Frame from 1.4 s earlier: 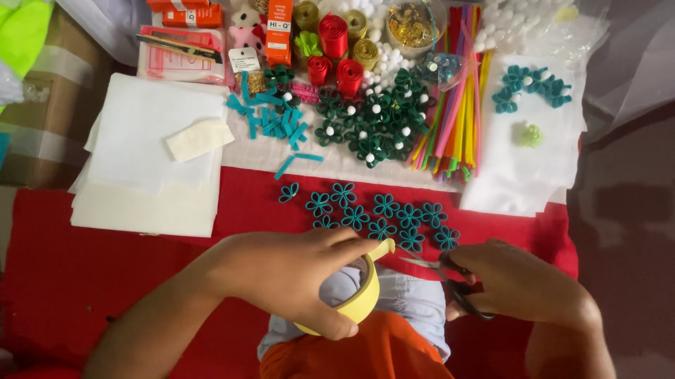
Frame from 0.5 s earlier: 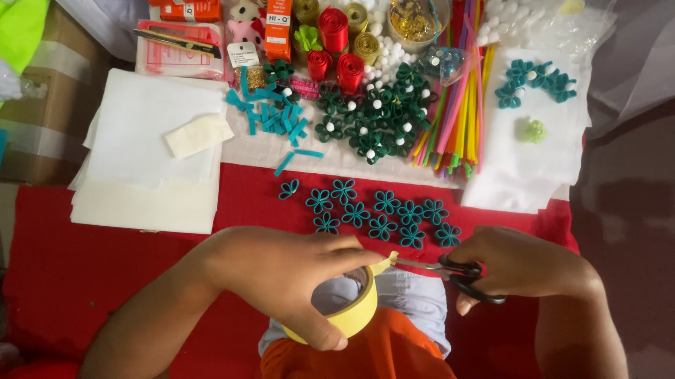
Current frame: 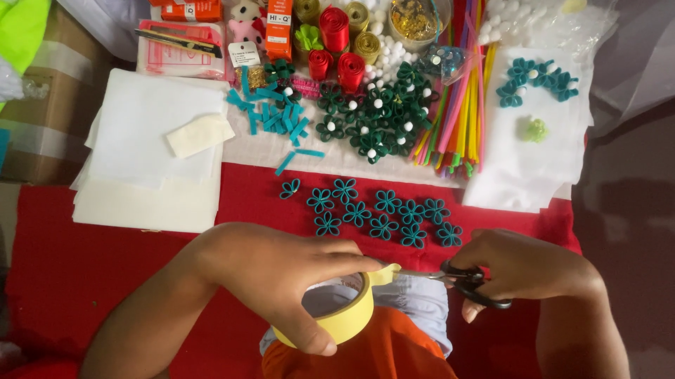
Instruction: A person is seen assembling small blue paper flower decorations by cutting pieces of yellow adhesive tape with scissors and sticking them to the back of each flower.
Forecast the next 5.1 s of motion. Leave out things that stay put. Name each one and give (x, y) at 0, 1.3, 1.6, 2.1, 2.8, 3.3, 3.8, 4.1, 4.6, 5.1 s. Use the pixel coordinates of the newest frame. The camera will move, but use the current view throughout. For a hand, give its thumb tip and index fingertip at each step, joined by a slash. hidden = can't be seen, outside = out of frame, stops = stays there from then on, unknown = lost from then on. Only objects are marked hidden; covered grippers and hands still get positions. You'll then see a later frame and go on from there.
yellow tape roll: (325, 308) (311, 299) (292, 270) (230, 185) (227, 194) stops
black-handled scissors: (454, 279) (433, 283) (422, 271) (377, 251) (412, 230) (522, 197) (516, 201) stops
small teal strip: hidden hidden hidden hidden hidden hidden hidden hidden (293, 123) (372, 195)
small piece of yellow tape: hidden (382, 272) (371, 256) (364, 206) (285, 212) (152, 178) (157, 187) stops
left hand: (317, 348)/(373, 267) (305, 329)/(353, 257) (286, 299)/(327, 241) (260, 190)/(210, 157) (282, 221)/(281, 211) (172, 186)/(156, 176) (165, 190)/(159, 186) (163, 190)/(155, 187) (164, 192)/(157, 188) (171, 193)/(152, 185)
right hand: (468, 318)/(474, 303) (460, 334)/(428, 274) (436, 316)/(425, 271) (367, 274)/(349, 253) (414, 211)/(399, 224) (520, 204)/(521, 209) (290, 129)/(286, 112) (283, 121)/(280, 116) (293, 127)/(292, 125) (388, 214)/(373, 202)

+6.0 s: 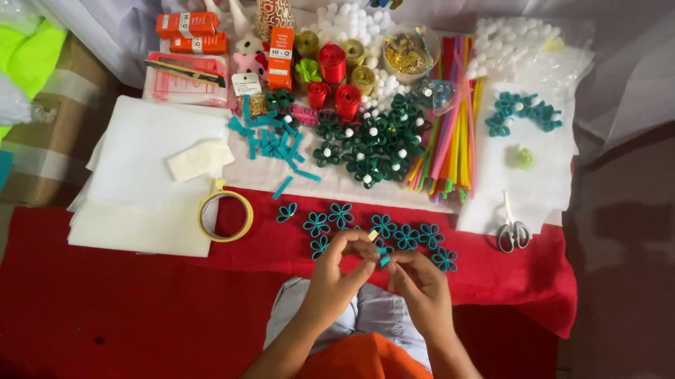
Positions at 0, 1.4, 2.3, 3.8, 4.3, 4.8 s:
small teal strip: (384, 259) (392, 271) (389, 273) (389, 280) (391, 286) (394, 272)
left hand: (373, 266)/(371, 239) (388, 282)/(386, 250) (388, 289)/(389, 266) (390, 292)/(388, 281) (384, 292)/(386, 285) (380, 312)/(377, 260)
right hand: (392, 268)/(387, 262) (395, 259)/(394, 240) (396, 283)/(421, 249) (397, 286)/(406, 275) (391, 294)/(395, 284) (402, 284)/(407, 276)

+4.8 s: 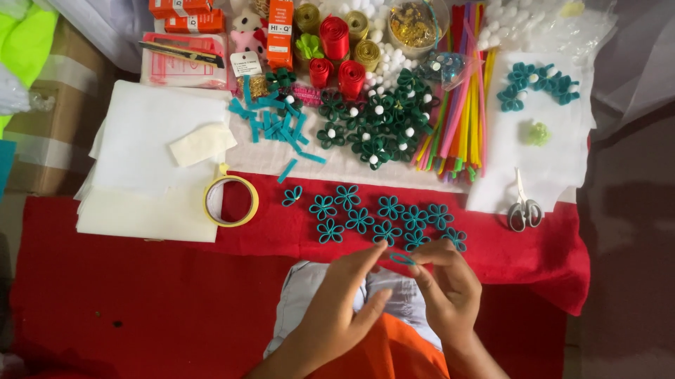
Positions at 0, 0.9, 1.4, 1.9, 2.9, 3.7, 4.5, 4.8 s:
yellow tape roll: (231, 200) (231, 200) (231, 200) (231, 200) (288, 228) (348, 331) (357, 320) (360, 324)
black-handled scissors: (523, 206) (523, 206) (523, 206) (523, 206) (558, 214) (430, 311) (411, 294) (410, 298)
small teal strip: (402, 259) (368, 257) (290, 205) (292, 204) hidden (295, 210) stops
left hand: (388, 299)/(384, 246) (357, 269)/(353, 259) (293, 215)/(284, 213) (297, 210)/(283, 210) (308, 259)/(264, 189) (341, 377)/(374, 287) (356, 363)/(375, 256) (358, 368)/(378, 265)
right hand: (410, 270)/(415, 262) (374, 267)/(376, 257) (409, 238)/(408, 230) (422, 234)/(421, 226) (547, 231)/(544, 223) (441, 357)/(419, 297) (398, 337)/(411, 292) (400, 334)/(401, 297)

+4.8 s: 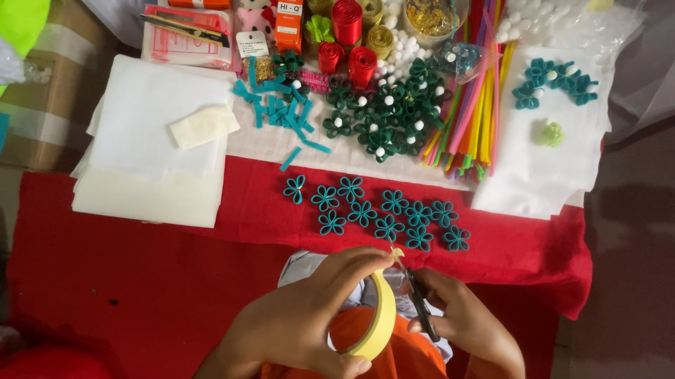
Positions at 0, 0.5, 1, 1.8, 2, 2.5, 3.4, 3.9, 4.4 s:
yellow tape roll: (364, 319) (363, 323) (358, 317) (232, 182) (229, 189) stops
black-handled scissors: (416, 295) (417, 294) (418, 287) (402, 251) (397, 253) (391, 262) (527, 191) (529, 211) (529, 211)
small piece of yellow tape: hidden hidden (394, 249) (378, 225) (373, 231) (366, 244) (257, 187) stops
left hand: (362, 366)/(388, 260) (357, 373)/(387, 267) (352, 365)/(378, 259) (262, 186)/(219, 157) (311, 211)/(300, 181) (361, 244)/(360, 235) (267, 201)/(252, 186) (263, 199)/(256, 187) (261, 198)/(257, 187)
right hand: (402, 331)/(403, 293) (414, 333)/(406, 300) (417, 319)/(413, 308) (401, 279)/(413, 238) (398, 277)/(413, 237) (391, 286)/(400, 249) (510, 196)/(516, 188) (277, 115)/(274, 103) (279, 100)/(279, 100)

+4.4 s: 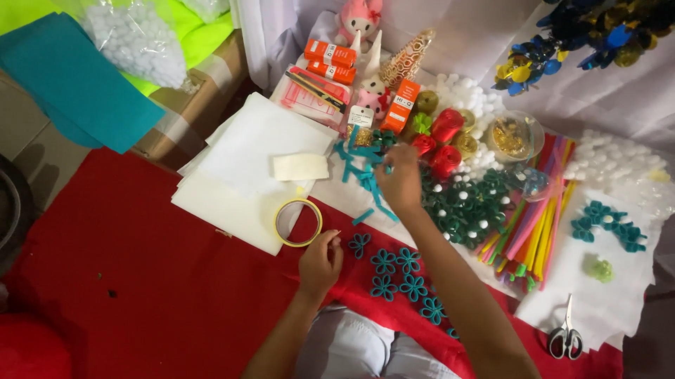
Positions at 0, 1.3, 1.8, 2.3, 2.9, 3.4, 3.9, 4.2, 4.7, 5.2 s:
small teal strip: (386, 168) (467, 331) (473, 339) (474, 347) (468, 346) (476, 345) (483, 359) (474, 346) (488, 361) (487, 364)
small piece of yellow tape: (337, 234) (478, 314) (487, 317) (500, 324) (491, 310) (488, 317) (496, 336) (520, 344) (520, 349) (524, 354)
left hand: (336, 242)/(337, 231) (458, 346)/(476, 313) (466, 353)/(489, 317) (464, 350)/(502, 321) (465, 348)/(494, 310) (480, 359)/(485, 315) (475, 374)/(498, 335) (468, 357)/(483, 311) (488, 375)/(490, 324) (490, 375)/(493, 362)
right hand: (383, 167)/(387, 168) (466, 349)/(474, 337) (471, 348)/(483, 339) (471, 355)/(486, 348) (468, 354)/(473, 345) (476, 355)/(480, 349) (495, 352)/(500, 329) (517, 361)/(526, 350) (483, 378)/(538, 356) outside/(545, 364)

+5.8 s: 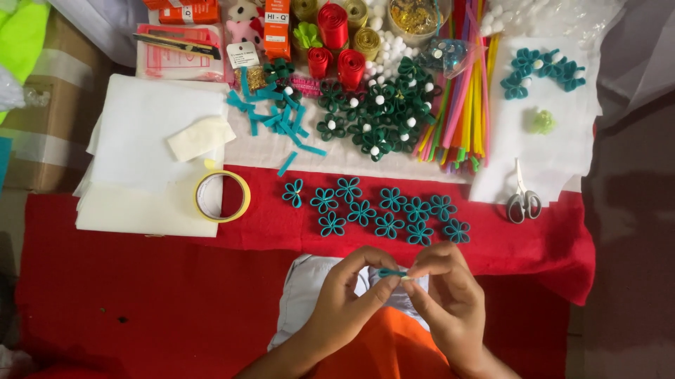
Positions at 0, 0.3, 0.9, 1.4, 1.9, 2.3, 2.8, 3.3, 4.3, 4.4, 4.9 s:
small teal strip: (392, 274) (392, 275) (392, 280) (392, 279) (387, 281) (374, 272) (371, 258) (371, 253) (364, 265) (365, 263) hidden
left hand: (392, 285)/(394, 274) (393, 286)/(394, 275) (394, 292)/(395, 279) (396, 290)/(394, 280) (393, 291)/(387, 281) (371, 285)/(372, 273) (358, 276)/(356, 246) (347, 265)/(350, 237) (353, 259)/(366, 267) (351, 267)/(365, 265) (340, 254)/(347, 242)
right hand: (407, 289)/(411, 278) (406, 287)/(410, 280) (405, 286)/(429, 266) (399, 285)/(404, 273) (397, 286)/(399, 283) (387, 279)/(387, 267) (380, 270)/(387, 266) (386, 270)/(385, 260) (372, 279)/(370, 269) (373, 276)/(371, 266) (365, 240)/(361, 231)

